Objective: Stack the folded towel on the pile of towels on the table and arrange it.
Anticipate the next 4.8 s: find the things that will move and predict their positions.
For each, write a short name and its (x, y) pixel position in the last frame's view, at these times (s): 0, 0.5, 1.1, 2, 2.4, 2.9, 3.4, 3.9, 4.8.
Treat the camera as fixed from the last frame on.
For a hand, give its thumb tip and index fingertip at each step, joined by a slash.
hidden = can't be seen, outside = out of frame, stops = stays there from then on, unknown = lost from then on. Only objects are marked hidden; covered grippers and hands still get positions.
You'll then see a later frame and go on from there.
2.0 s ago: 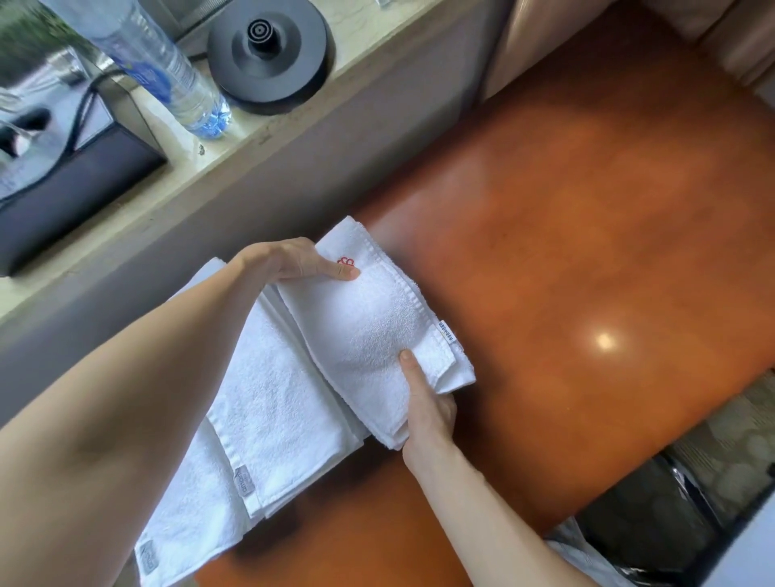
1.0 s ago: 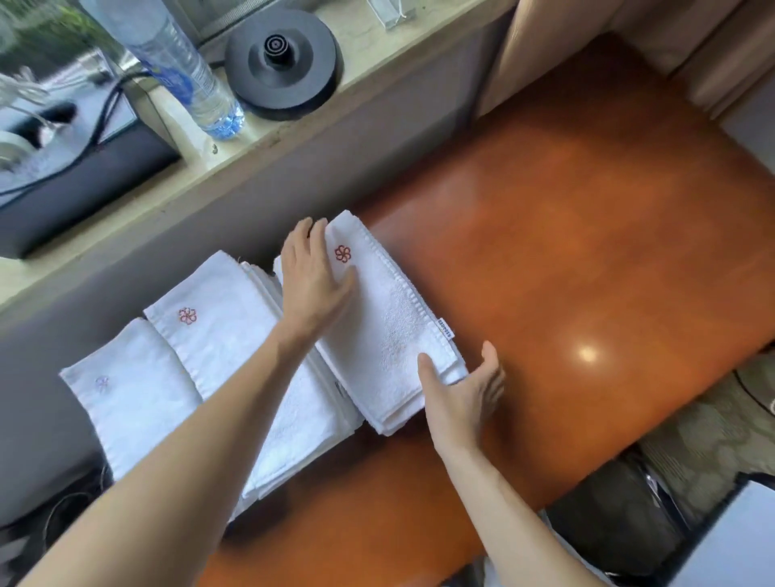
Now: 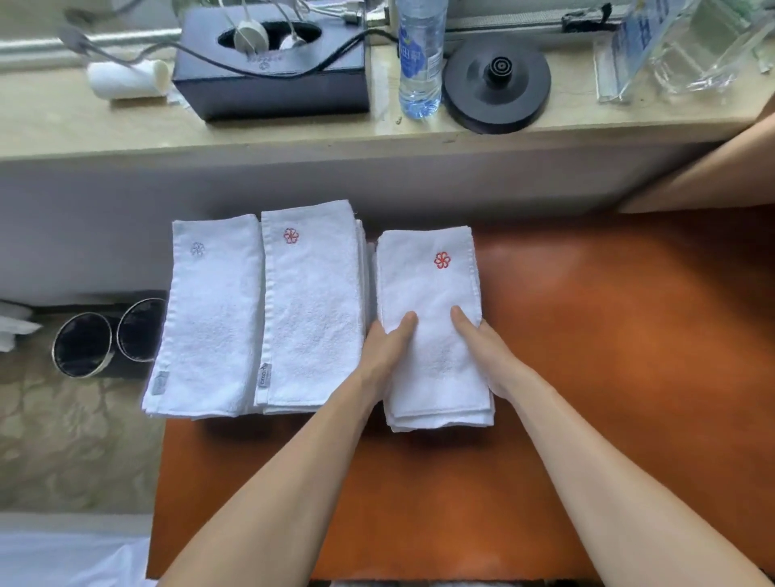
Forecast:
stack of white towels with red flower: (432, 327) (434, 325) (434, 323) (434, 314) (434, 310) (432, 312) (434, 320) (445, 315) (445, 315)
left hand: (419, 312)/(411, 308) (415, 281)/(414, 282) (414, 255)/(414, 260) (417, 320)/(408, 322) (423, 357)/(417, 345) (427, 401)/(411, 371) (406, 417)/(382, 383) (301, 423)/(305, 382) (293, 350)/(260, 317)
right hand: (449, 307)/(438, 312) (448, 279)/(443, 285) (447, 253)/(447, 261) (459, 311)/(455, 310) (469, 335)/(464, 330) (466, 374)/(466, 349) (476, 367)/(477, 331) (362, 399)/(387, 354) (309, 334)/(350, 294)

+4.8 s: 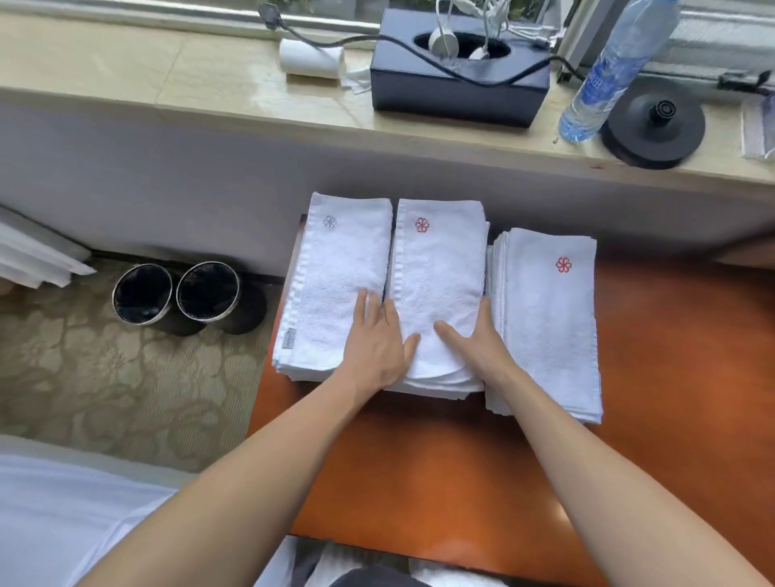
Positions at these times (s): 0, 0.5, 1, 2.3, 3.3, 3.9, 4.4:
stack of white towels with red flower and gray label: (437, 295) (442, 295) (468, 305) (469, 340) stops
left hand: (416, 331)/(383, 296) (422, 330)/(391, 295) (448, 351)/(417, 316) (468, 284)/(458, 286) (453, 260)/(448, 272) (444, 415)/(418, 390) (437, 427)/(421, 438)
right hand: (436, 319)/(470, 290) (437, 319)/(472, 299) (465, 331)/(493, 309) (477, 282)/(486, 275) (484, 264)/(493, 264) (505, 407)/(510, 400) (510, 429)/(511, 441)

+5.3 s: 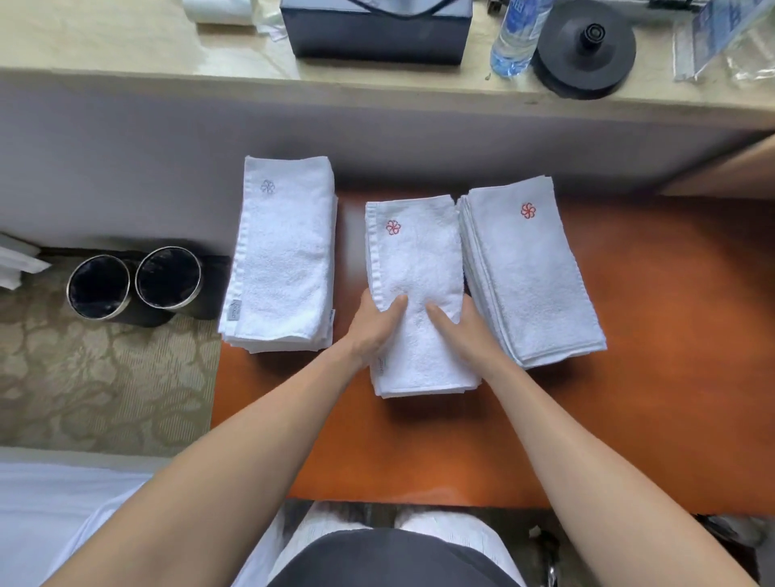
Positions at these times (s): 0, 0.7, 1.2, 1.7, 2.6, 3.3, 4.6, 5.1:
stack of white towels with red flower: (529, 271) (529, 271) (529, 271) (529, 271) (529, 271) (529, 271) (518, 251) (517, 251)
stack of white towels with red flower and gray label: (419, 294) (423, 302) (420, 301) (427, 305) (411, 265) (408, 253) stops
left hand: (407, 295)/(392, 290) (419, 228)/(390, 219) (442, 237)/(400, 223) (441, 236)/(400, 206) (394, 293)/(366, 251) (451, 320)/(446, 272) (512, 301)/(486, 263) (503, 307)/(491, 268)
right hand: (428, 303)/(440, 294) (448, 348)/(476, 377) (435, 340)/(429, 359) (443, 343)/(442, 371) (419, 315)/(436, 287) (485, 330)/(494, 301) (531, 302)/(553, 283) (526, 309)/(550, 290)

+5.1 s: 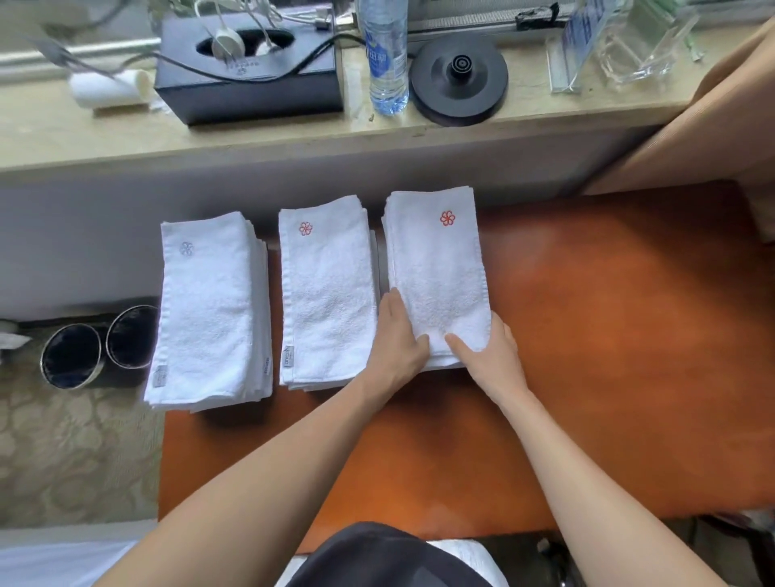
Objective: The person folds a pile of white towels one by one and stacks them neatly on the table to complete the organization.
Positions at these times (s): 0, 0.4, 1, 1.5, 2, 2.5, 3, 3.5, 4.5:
stack of white towels with gray flower: (209, 310) (209, 310) (209, 310) (206, 309) (214, 306) (207, 310) (220, 310) (212, 306) (233, 307)
left hand: (421, 336)/(408, 298) (359, 361)/(349, 310) (150, 383)/(146, 348) (181, 343)/(190, 339) (190, 338)/(205, 344) (185, 305)/(180, 311) (187, 264)/(194, 267) (192, 235)/(198, 206) (247, 225)/(233, 231)
right hand: (449, 334)/(476, 310) (409, 335)/(424, 296) (209, 370)/(228, 333) (207, 357)/(250, 337) (226, 354)/(243, 338) (210, 315)/(221, 307) (205, 262)/(226, 253) (212, 343)/(244, 340) (242, 359)/(244, 368)

